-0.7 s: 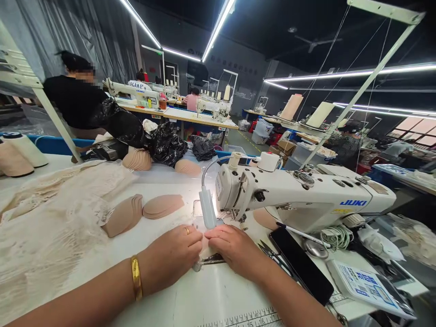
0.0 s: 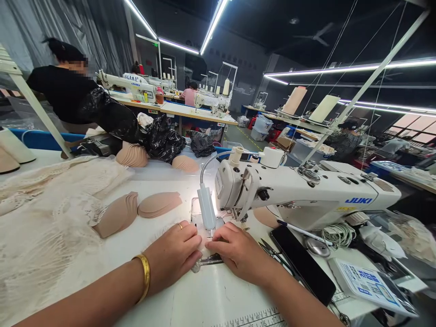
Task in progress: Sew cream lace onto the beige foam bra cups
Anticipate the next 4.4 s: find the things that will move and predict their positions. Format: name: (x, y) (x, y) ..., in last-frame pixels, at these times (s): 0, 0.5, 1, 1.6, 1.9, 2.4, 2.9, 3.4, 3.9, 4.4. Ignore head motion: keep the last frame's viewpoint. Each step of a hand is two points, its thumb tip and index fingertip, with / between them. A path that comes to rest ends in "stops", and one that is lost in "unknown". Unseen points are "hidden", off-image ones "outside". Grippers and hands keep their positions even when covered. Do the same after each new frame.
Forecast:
cream lace bra cup piece: (203, 245) (208, 244) (210, 242) (208, 244) (208, 243) (205, 237) (204, 249) outside outside (191, 304)
left hand: (197, 246)/(194, 254) (205, 241)/(206, 243) (206, 237)/(203, 241) (208, 232)/(211, 235) (209, 232)/(210, 237) (205, 226)/(205, 231) (193, 267)/(204, 260) outside/(189, 303) outside/(171, 294) (195, 310)/(190, 267)
right hand: (223, 244)/(210, 252) (224, 243)/(213, 244) (225, 239)/(214, 238) (226, 240)/(215, 239) (227, 242)/(217, 245) (225, 239)/(215, 238) (204, 248)/(207, 235) (197, 319)/(192, 281) outside/(217, 275) (218, 298)/(228, 259)

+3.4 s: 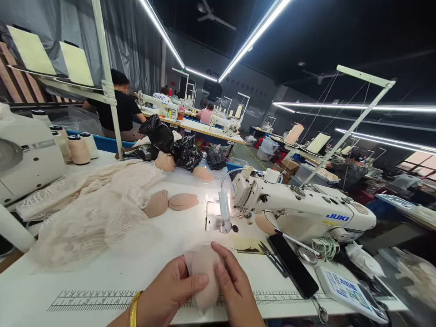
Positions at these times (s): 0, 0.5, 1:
cream lace bra cup piece: (204, 274) (203, 275) (214, 259)
left hand: (211, 269)/(215, 254) (201, 254)/(204, 248) (220, 255)/(213, 240)
right hand: (220, 263)/(212, 250) (218, 279)/(229, 251) (232, 256)/(237, 242)

